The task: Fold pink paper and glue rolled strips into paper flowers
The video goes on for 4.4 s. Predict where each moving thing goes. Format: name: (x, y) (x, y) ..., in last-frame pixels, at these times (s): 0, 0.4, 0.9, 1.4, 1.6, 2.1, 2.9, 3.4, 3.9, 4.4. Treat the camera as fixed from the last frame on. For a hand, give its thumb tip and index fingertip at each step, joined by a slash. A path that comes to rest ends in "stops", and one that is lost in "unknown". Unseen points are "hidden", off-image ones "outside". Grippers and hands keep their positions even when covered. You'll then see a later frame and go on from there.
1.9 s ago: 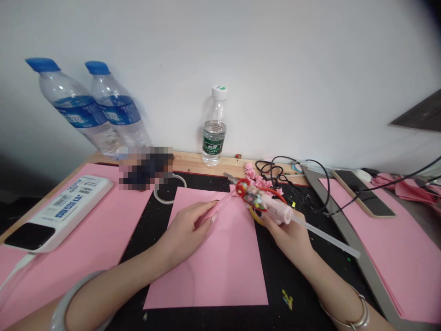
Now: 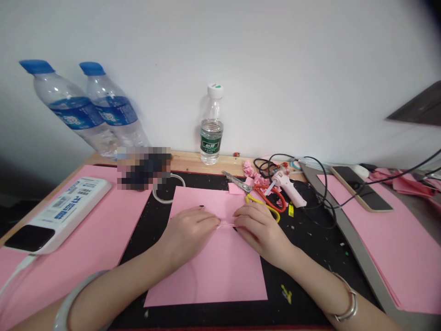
folded pink paper strip: (223, 221) (223, 221) (221, 218) (222, 219) (224, 225) (224, 225) (222, 224) (222, 223) (223, 223) (227, 230)
left hand: (217, 223)/(223, 227) (215, 222)/(221, 227) (214, 220)/(219, 223) (214, 221)/(220, 224) (218, 226)/(220, 229) (219, 226)/(222, 228) (213, 225)/(219, 229) (213, 223)/(220, 226) (214, 224)/(220, 227) (224, 231)/(227, 232)
right hand: (240, 226)/(233, 227) (241, 226)/(233, 223) (252, 215)/(251, 221) (238, 228)/(237, 217) (236, 229)/(235, 231) (239, 227)/(235, 232) (261, 210)/(265, 224) (241, 226)/(240, 225) (255, 211)/(258, 223) (229, 234)/(227, 231)

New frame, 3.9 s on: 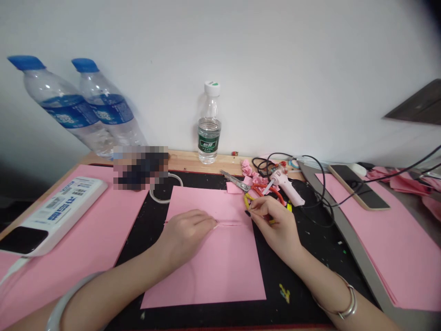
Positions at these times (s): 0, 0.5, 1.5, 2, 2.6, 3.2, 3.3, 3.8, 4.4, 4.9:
folded pink paper strip: (220, 222) (225, 230) (226, 230) (223, 222) (224, 224) (225, 229) (225, 229) (225, 228) (223, 225) (222, 223)
left hand: (212, 223)/(218, 227) (222, 231)/(224, 232) (222, 233)/(225, 236) (214, 224)/(220, 225) (218, 226)/(221, 226) unknown
right hand: (253, 211)/(256, 223) (227, 233)/(225, 231) (264, 207)/(264, 222) (261, 203)/(258, 214) (238, 225)/(236, 229) (230, 230)/(230, 234) (231, 229)/(231, 236) (236, 224)/(239, 235) (237, 223)/(238, 230) (240, 220)/(244, 231)

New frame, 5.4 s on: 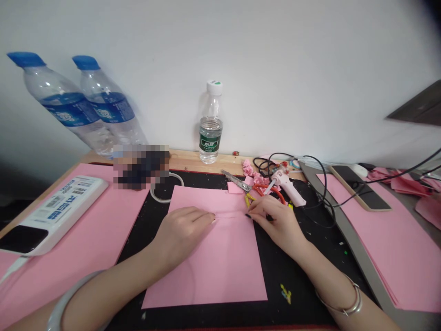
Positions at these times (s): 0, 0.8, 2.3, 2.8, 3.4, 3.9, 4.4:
folded pink paper strip: (219, 215) (226, 229) (229, 228) (222, 216) (228, 225) (220, 214) (227, 224)
left hand: (213, 220)/(216, 220) (227, 230)/(227, 232) (230, 232)/(229, 233) (212, 219)/(219, 222) (226, 228)/(228, 231) (211, 218)/(215, 220) (223, 226)/(226, 229)
right hand: (252, 213)/(255, 220) (231, 230)/(235, 238) (235, 229)/(237, 238) (257, 208)/(255, 217) (237, 225)/(247, 237) (251, 207)/(253, 218) (233, 226)/(244, 232)

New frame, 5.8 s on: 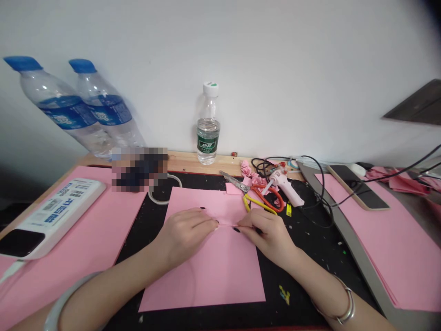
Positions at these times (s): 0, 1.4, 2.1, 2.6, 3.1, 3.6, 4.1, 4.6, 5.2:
folded pink paper strip: (221, 222) (226, 226) (221, 216) (219, 215) (219, 212) (220, 211) (219, 213) (217, 217) (189, 263)
left hand: (214, 224)/(219, 227) (225, 229)/(227, 230) (213, 219)/(218, 222) (212, 217)/(215, 218) (210, 217)/(215, 217) (210, 217)/(215, 217) (214, 217)/(216, 220) (218, 220)/(223, 218) (235, 227)/(228, 242)
right hand: (240, 225)/(238, 230) (228, 227)/(241, 240) (242, 213)/(240, 224) (241, 220)/(242, 217) (243, 216)/(247, 221) (245, 213)/(241, 216) (246, 213)/(240, 214) (242, 215)/(241, 228) (236, 222)/(237, 233)

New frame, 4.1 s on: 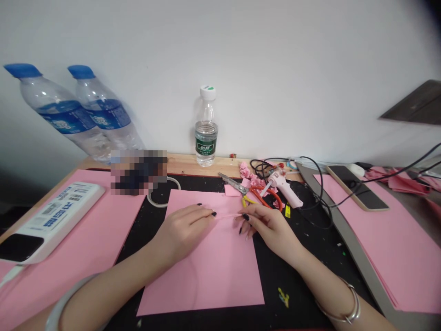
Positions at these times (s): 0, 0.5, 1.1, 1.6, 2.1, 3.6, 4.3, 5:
folded pink paper strip: (218, 215) (215, 220) (187, 267) (185, 271) (183, 273) (173, 297) (180, 285) (180, 286)
left hand: (212, 220)/(215, 222) (216, 222)/(221, 220) (234, 230)/(226, 245) (231, 225)/(224, 243) (232, 227)/(224, 246) (228, 235)/(221, 259) (232, 232)/(223, 255) (234, 236)/(225, 256)
right hand: (245, 215)/(238, 216) (240, 218)/(240, 231) (235, 225)/(236, 235) (235, 231)/(231, 239) (234, 233)/(231, 241) (233, 236)/(233, 242) (236, 237)/(234, 244) (236, 239)/(234, 245)

